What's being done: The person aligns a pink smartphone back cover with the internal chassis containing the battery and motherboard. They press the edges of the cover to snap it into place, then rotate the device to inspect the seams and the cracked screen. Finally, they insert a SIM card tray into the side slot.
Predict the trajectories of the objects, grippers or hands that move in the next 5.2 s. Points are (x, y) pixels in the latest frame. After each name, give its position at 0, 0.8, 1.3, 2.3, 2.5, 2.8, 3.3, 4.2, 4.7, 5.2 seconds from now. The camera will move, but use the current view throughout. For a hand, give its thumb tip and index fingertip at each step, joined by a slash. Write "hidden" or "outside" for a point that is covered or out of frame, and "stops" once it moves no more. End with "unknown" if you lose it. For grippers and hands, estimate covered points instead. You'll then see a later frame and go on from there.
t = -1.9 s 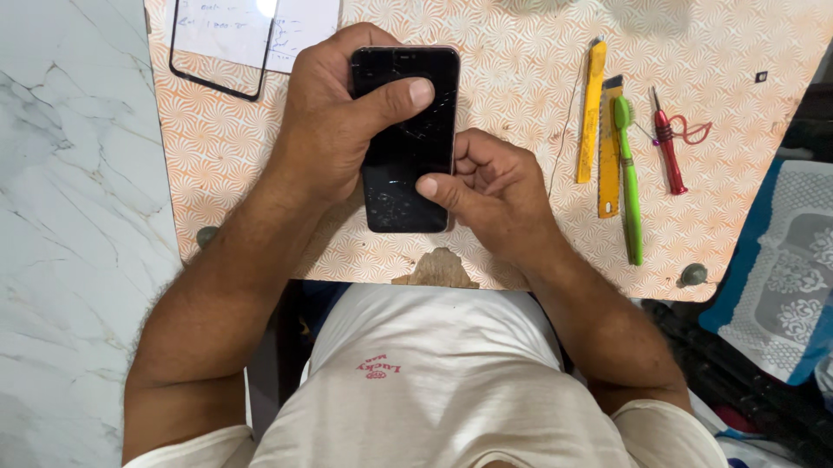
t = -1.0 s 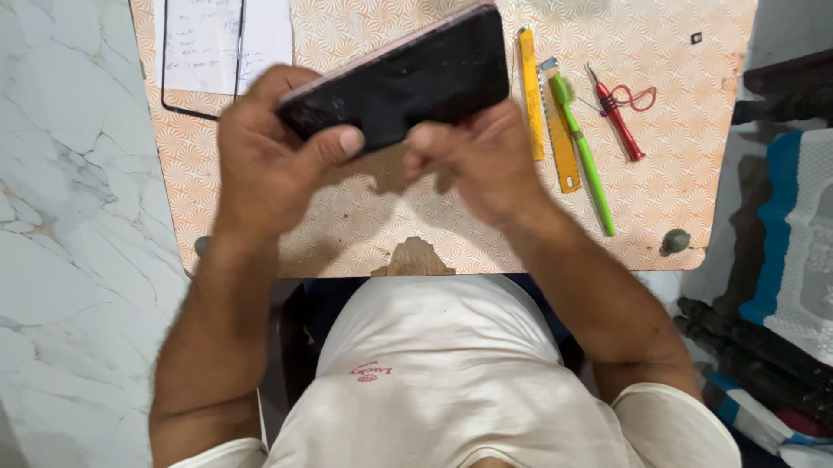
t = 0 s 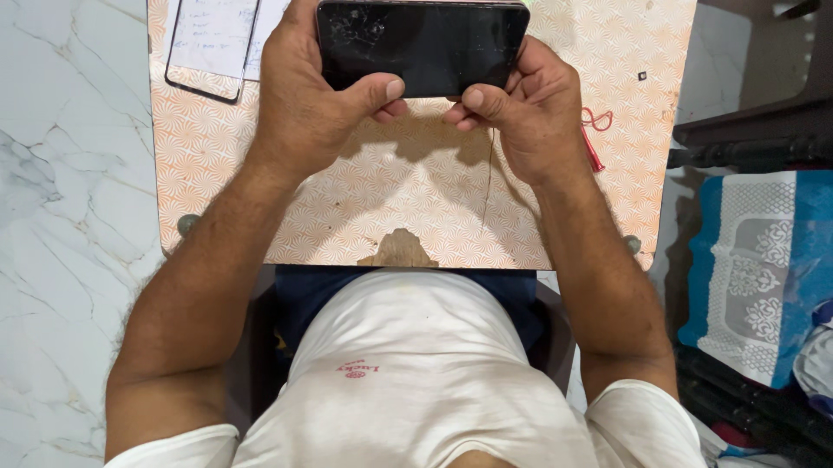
pink smartphone with cracked screen: (422, 48) (425, 58) (428, 63) (429, 67) (424, 68) (419, 77) (401, 99) (420, 100) (419, 104) (395, 109)
left hand: (397, 73)/outside (393, 80)/(367, 45) (378, 80)/(366, 62) (354, 71)/(373, 68) (353, 70)/(369, 76) (370, 83)/(370, 74) (402, 111)/(392, 90) (422, 112)/(398, 100) (420, 112)/(397, 108) (388, 126)/(375, 109)
right hand: (467, 87)/(471, 54) (473, 83)/(474, 51) (471, 81)/(472, 53) (474, 89)/(479, 57) (470, 89)/(475, 61) (464, 94)/(469, 67) (446, 116)/(443, 96) (438, 115)/(435, 99) (432, 114)/(436, 106) (438, 115)/(439, 104)

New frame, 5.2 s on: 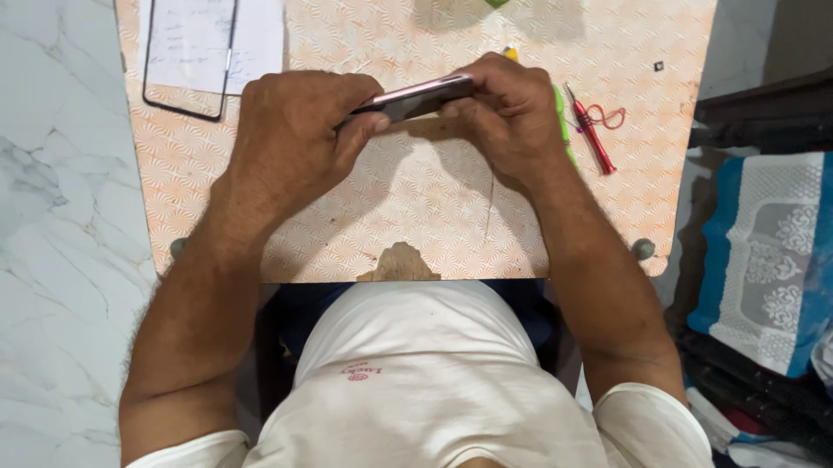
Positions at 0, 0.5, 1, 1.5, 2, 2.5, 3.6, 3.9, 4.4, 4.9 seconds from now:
pink smartphone with cracked screen: (401, 103) (408, 102) (418, 107) (419, 104) (417, 97) (399, 110) (390, 144) (399, 140) (403, 141) (398, 131)
left hand: (394, 121)/(380, 105) (403, 114)/(387, 105) (417, 108)/(399, 105) (418, 103)/(403, 93) (389, 79)/(392, 78) (380, 76)/(387, 80) (394, 102)/(406, 120) (394, 101)/(406, 110) (396, 102)/(412, 113) (391, 92)/(403, 92)
right hand: (445, 107)/(446, 96) (437, 112)/(444, 100) (440, 110)/(434, 86) (436, 112)/(439, 71) (434, 136)/(446, 68) (420, 149)/(459, 25) (453, 127)/(445, 85) (450, 124)/(450, 75) (436, 130)/(450, 60) (439, 125)/(449, 63)

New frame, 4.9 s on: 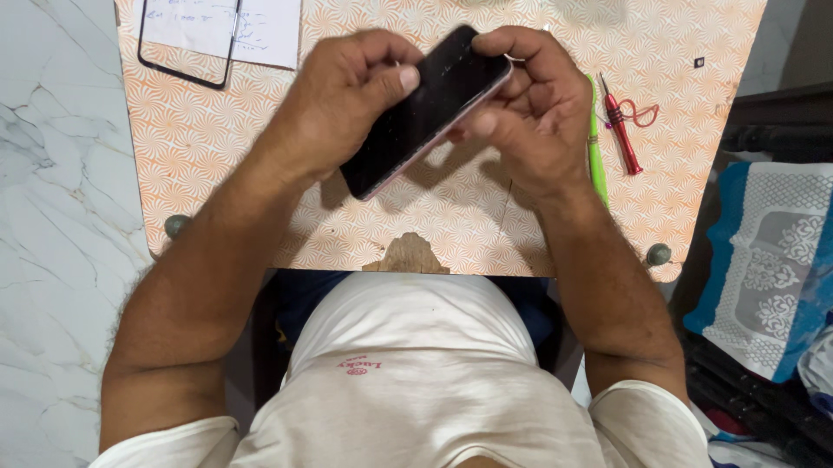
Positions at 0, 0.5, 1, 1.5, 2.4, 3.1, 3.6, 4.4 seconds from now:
pink smartphone with cracked screen: (422, 113) (441, 81) (445, 72) (439, 97) (439, 102) (437, 102) stops
left hand: (416, 70)/(428, 71) (410, 55)/(407, 42) (398, 72)/(403, 25) (393, 75)/(408, 64) (400, 79)/(414, 73) (396, 80)/(409, 75) (399, 80)/(411, 73) (403, 77)/(413, 70)
right hand: (469, 110)/(484, 42) (489, 71)/(493, 53) (489, 77)/outside (464, 110)/(461, 86) (439, 130)/(460, 99) (438, 120)/(462, 95) (435, 126)/(458, 101) (426, 129)/(445, 98)

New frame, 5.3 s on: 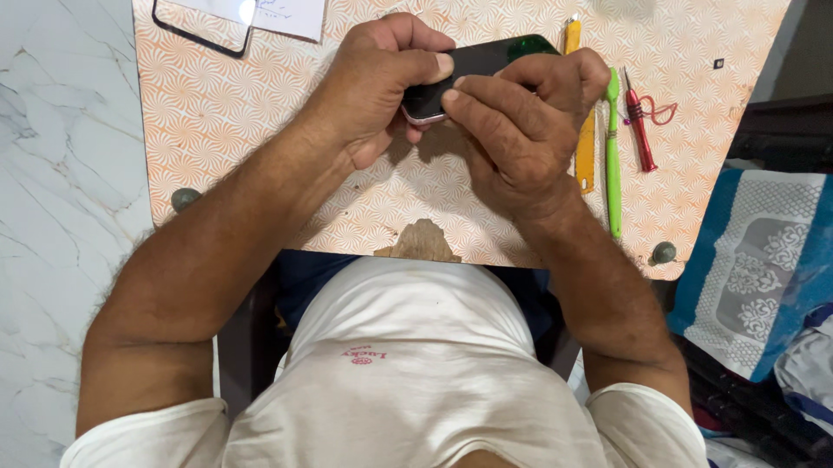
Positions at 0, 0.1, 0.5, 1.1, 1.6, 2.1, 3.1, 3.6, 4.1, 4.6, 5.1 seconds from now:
pink smartphone with cracked screen: (476, 72) (477, 70) (478, 69) (467, 96) (459, 107) (463, 104) (477, 92) (486, 94) (489, 94) (495, 102) (491, 128)
left hand: (445, 58)/(449, 51) (445, 56)/(449, 52) (448, 57)/(453, 48) (430, 56)/(441, 66) (455, 106)/(449, 90) (476, 109)/(461, 81) (474, 108)/(456, 84) (474, 116)/(454, 94) (476, 113)/(458, 89) (483, 124)/(471, 89) (492, 155)/(498, 121)
right hand: (436, 114)/(447, 96) (430, 124)/(444, 98) (415, 127)/(430, 96) (488, 125)/(512, 102) (460, 114)/(493, 98) (465, 124)/(490, 97) (498, 123)/(513, 98) (510, 131)/(525, 92) (536, 130)/(535, 96) (523, 141)/(534, 88) (488, 138)/(502, 113)

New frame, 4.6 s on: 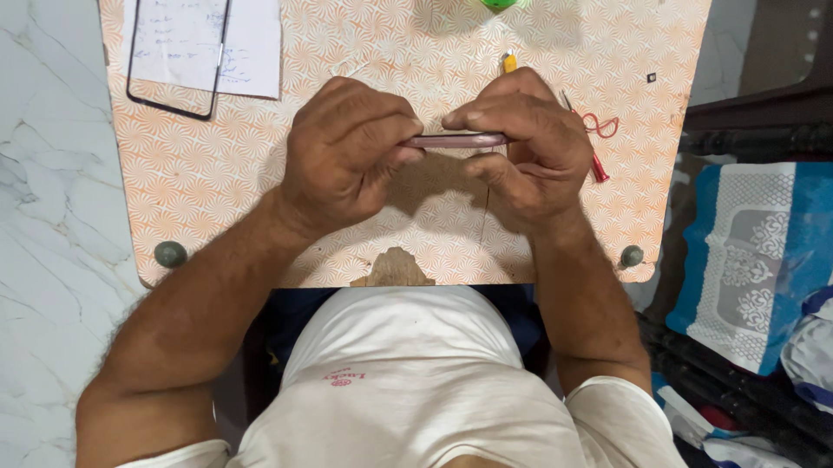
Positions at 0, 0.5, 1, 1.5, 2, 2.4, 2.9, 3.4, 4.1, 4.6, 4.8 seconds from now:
pink smartphone with cracked screen: (436, 139) (434, 163) (435, 167) (425, 160) (429, 169) (393, 120) (397, 135) (354, 91) (410, 106) (460, 140) (442, 145)
left hand: (431, 158)/(415, 130) (438, 186)/(438, 156) (434, 193)/(433, 162) (427, 184)/(425, 145) (430, 192)/(426, 163) (361, 110)/(363, 76) (406, 150)/(405, 126) (259, 53)/(280, 38) (347, 85)/(360, 67) (427, 150)/(425, 131) (429, 151)/(426, 123)
right hand: (463, 172)/(466, 125) (432, 171)/(441, 150) (441, 187)/(449, 157) (423, 167)/(429, 143) (430, 190)/(443, 162) (415, 145)/(420, 128) (401, 155)/(415, 126) (435, 129)/(444, 110) (465, 132)/(481, 122) (477, 145)/(504, 111) (450, 162)/(472, 133)

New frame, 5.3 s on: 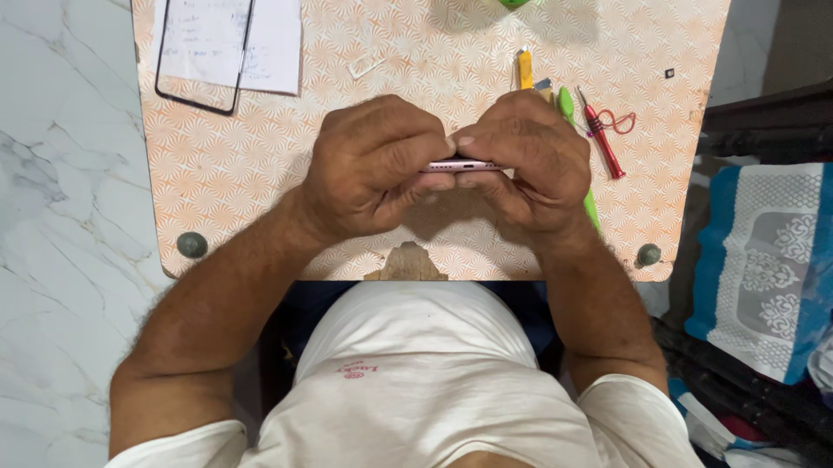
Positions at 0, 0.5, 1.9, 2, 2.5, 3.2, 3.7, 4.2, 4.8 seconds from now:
pink smartphone with cracked screen: (456, 161) (454, 164) (479, 153) (477, 149) (464, 122) (431, 78) (454, 112) (463, 140) (439, 88)
left hand: (457, 188)/(448, 150) (458, 185)/(446, 157) (490, 97)/(458, 114) (480, 71)/(450, 92) (467, 64)/(415, 91) outside/(379, 41) (430, 75)/(401, 87) (459, 90)/(431, 107) (397, 62)/(398, 54)
right hand: (451, 175)/(464, 144) (454, 181)/(462, 148) (505, 83)/(499, 85) (503, 85)/(484, 72) (503, 87)/(471, 114) (423, 152)/(471, 98) (489, 113)/(481, 111) (473, 80)/(468, 104) (471, 121)/(484, 104)

